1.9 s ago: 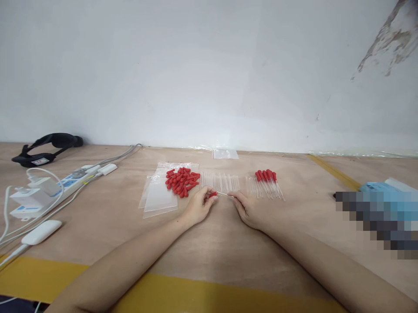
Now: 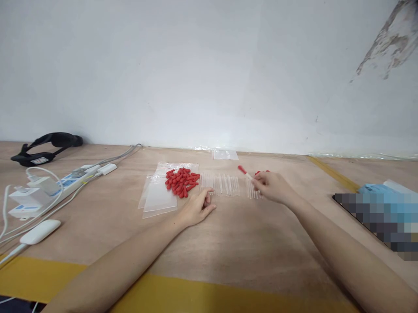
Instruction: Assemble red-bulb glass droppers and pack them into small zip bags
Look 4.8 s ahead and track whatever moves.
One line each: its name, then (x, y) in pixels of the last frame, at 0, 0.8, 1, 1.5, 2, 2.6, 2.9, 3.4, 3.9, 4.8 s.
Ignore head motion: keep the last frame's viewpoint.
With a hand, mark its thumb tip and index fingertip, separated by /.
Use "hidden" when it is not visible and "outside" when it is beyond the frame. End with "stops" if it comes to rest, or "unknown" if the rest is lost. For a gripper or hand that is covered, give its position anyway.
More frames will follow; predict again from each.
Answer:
red rubber bulb: (242, 170) (258, 177) (257, 177) (251, 175) stops
red rubber bulb: hidden hidden hidden hidden hidden hidden hidden (209, 189) (211, 192) (214, 205)
clear glass dropper tube: hidden hidden hidden hidden hidden hidden (241, 180) (225, 193) (225, 194) (227, 205)
left hand: (214, 206)/(215, 192) (215, 207)/(216, 197) (215, 207)/(217, 198) (215, 207)/(216, 198) (215, 207)/(216, 199) (198, 186)/(194, 184) (192, 187)/(188, 188) (208, 192)/(212, 188) (212, 194)/(215, 193) (219, 207)/(220, 207)
right hand: (253, 182)/(255, 189) (264, 182)/(269, 189) (258, 185)/(262, 192) (258, 190)/(259, 195) (251, 182)/(258, 192) (255, 184)/(256, 190) (246, 185)/(246, 188) (236, 196)/(230, 195) (233, 199)/(228, 198) (233, 205)/(232, 210)

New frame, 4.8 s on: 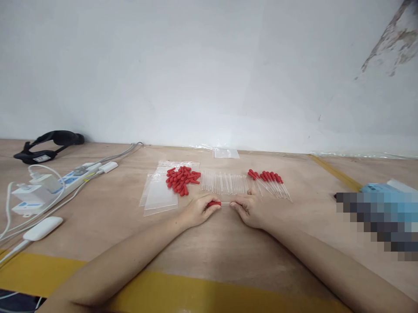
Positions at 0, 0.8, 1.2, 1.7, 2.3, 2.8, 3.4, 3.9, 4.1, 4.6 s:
red rubber bulb: (215, 203) (255, 165) hidden hidden hidden hidden hidden hidden hidden hidden
clear glass dropper tube: (227, 203) (264, 172) hidden hidden hidden hidden hidden hidden hidden hidden
red rubber bulb: hidden hidden hidden hidden hidden hidden (214, 191) (216, 199) (215, 202) (216, 205)
clear glass dropper tube: hidden hidden hidden hidden (248, 176) (228, 191) (226, 194) (227, 201) (227, 202) (226, 205)
left hand: (220, 205)/(221, 206) (214, 201)/(215, 196) (214, 202)/(214, 200) (215, 202)/(214, 201) (195, 184)/(193, 180) (194, 182)/(197, 182) (214, 193)/(217, 193) (218, 201)/(219, 201) (220, 204)/(220, 204) (220, 206)/(221, 207)
right hand: (234, 203)/(232, 208) (263, 174)/(265, 179) (264, 182)/(272, 193) (251, 185)/(253, 189) (254, 183)/(255, 187) (239, 195)/(231, 191) (233, 198)/(231, 199) (233, 202)/(231, 205) (234, 202)/(231, 206) (230, 204)/(232, 211)

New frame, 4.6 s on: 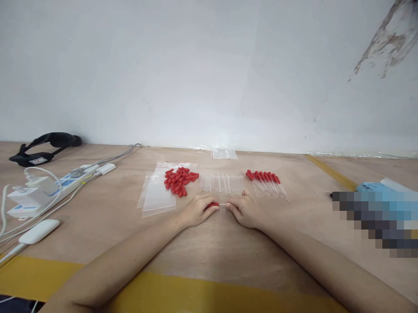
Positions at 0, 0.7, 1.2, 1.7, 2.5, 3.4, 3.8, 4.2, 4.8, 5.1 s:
red rubber bulb: (213, 205) (261, 172) (259, 172) (259, 172) (259, 172) (259, 172) (259, 172) (259, 172) hidden hidden
clear glass dropper tube: (224, 205) (268, 180) hidden hidden hidden hidden hidden hidden hidden hidden
red rubber bulb: hidden hidden hidden hidden (206, 191) (213, 202) (211, 205) (211, 206) (260, 172) hidden
clear glass dropper tube: hidden hidden hidden (243, 176) (223, 194) (224, 203) (223, 205) (223, 206) hidden hidden
left hand: (218, 207)/(219, 207) (212, 201)/(212, 200) (212, 202)/(212, 202) (191, 184)/(182, 183) (207, 195)/(209, 186) (216, 204)/(217, 206) (218, 207)/(217, 209) (218, 208)/(217, 208) (194, 192)/(192, 190) (195, 190)/(192, 190)
right hand: (227, 205)/(230, 211) (266, 179)/(271, 186) (244, 186)/(248, 190) (246, 183)/(249, 189) (235, 197)/(229, 197) (231, 202)/(230, 207) (229, 205)/(230, 211) (225, 205)/(228, 211) (264, 178)/(265, 183) (257, 180)/(265, 181)

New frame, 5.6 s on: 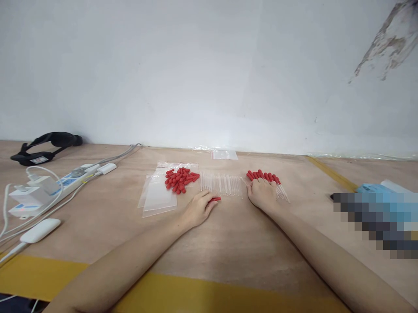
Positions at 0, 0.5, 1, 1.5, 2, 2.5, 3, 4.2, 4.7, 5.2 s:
red rubber bulb: (216, 199) (211, 194) (212, 198) (213, 206) (213, 207) (245, 167) (261, 174) hidden hidden hidden
clear glass dropper tube: (246, 182) (227, 195) (225, 200) (226, 206) (224, 207) (254, 177) hidden hidden hidden hidden
clear glass dropper tube: hidden hidden hidden hidden hidden hidden hidden (228, 195) (224, 201) (225, 207)
left hand: (217, 201)/(220, 200) (212, 197)/(215, 196) (215, 199)/(217, 200) (218, 208)/(219, 209) (218, 209)/(219, 210) (192, 190)/(188, 186) (187, 188)/(183, 184) (218, 203)/(216, 202) (216, 201)/(215, 202) (218, 209)/(219, 209)
right hand: (250, 185)/(254, 187) (236, 197)/(236, 202) (231, 202)/(232, 207) (231, 205)/(232, 209) (225, 206)/(230, 215) (254, 178)/(254, 184) (264, 180)/(267, 184) (236, 199)/(231, 196) (231, 205)/(228, 207) (231, 206)/(228, 209)

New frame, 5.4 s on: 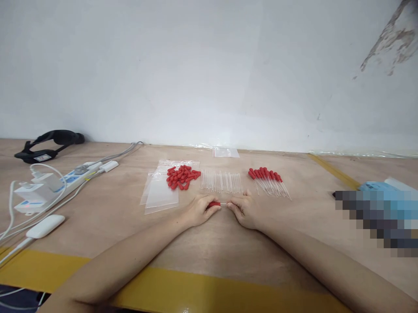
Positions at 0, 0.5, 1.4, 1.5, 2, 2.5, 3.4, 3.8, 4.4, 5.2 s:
red rubber bulb: (214, 204) (219, 194) hidden hidden hidden hidden hidden hidden hidden hidden
red rubber bulb: hidden hidden hidden hidden hidden (204, 192) (213, 197) (215, 204) (213, 205) (246, 175)
clear glass dropper tube: hidden hidden hidden hidden hidden (239, 174) (224, 199) (225, 204) (223, 205) hidden
left hand: (219, 207)/(220, 207) (215, 201)/(216, 192) (187, 187)/(182, 184) (190, 187)/(183, 182) (191, 187)/(187, 186) (201, 194)/(200, 194) (218, 199)/(217, 199) (218, 205)/(219, 206) (218, 206)/(220, 206) (182, 188)/(181, 185)
right hand: (230, 204)/(229, 210) (234, 199)/(233, 205) (252, 183)/(256, 187) (251, 184)/(254, 188) (241, 180)/(245, 187) (241, 178)/(242, 181) (230, 205)/(225, 203) (233, 205)/(226, 205) (227, 204)/(225, 211) (250, 181)/(254, 188)

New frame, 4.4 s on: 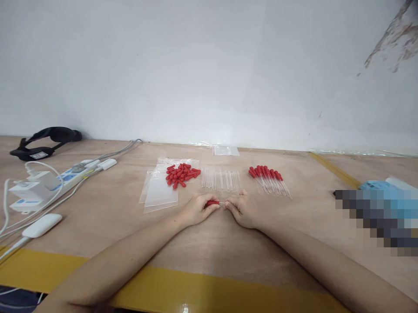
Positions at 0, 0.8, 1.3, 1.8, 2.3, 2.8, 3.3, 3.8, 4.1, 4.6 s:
red rubber bulb: (213, 203) (247, 174) hidden hidden hidden hidden hidden hidden hidden hidden
red rubber bulb: hidden hidden hidden hidden (210, 195) (210, 193) (213, 200) (212, 204) (210, 201) (246, 171)
clear glass dropper tube: hidden hidden hidden (235, 170) (223, 194) (222, 196) (224, 201) (222, 204) (220, 201) hidden
left hand: (219, 205)/(220, 204) (181, 186)/(180, 183) (175, 186)/(177, 181) (182, 186)/(185, 184) (215, 197)/(212, 196) (214, 197)/(214, 196) (217, 202)/(217, 204) (218, 206)/(218, 206) (215, 203)/(216, 201) (187, 187)/(184, 182)
right hand: (227, 203)/(225, 210) (251, 180)/(254, 186) (245, 178)/(247, 182) (239, 175)/(240, 176) (230, 199)/(223, 196) (229, 201)/(222, 198) (230, 201)/(227, 204) (225, 203)/(227, 212) (226, 203)/(225, 209) (250, 177)/(252, 185)

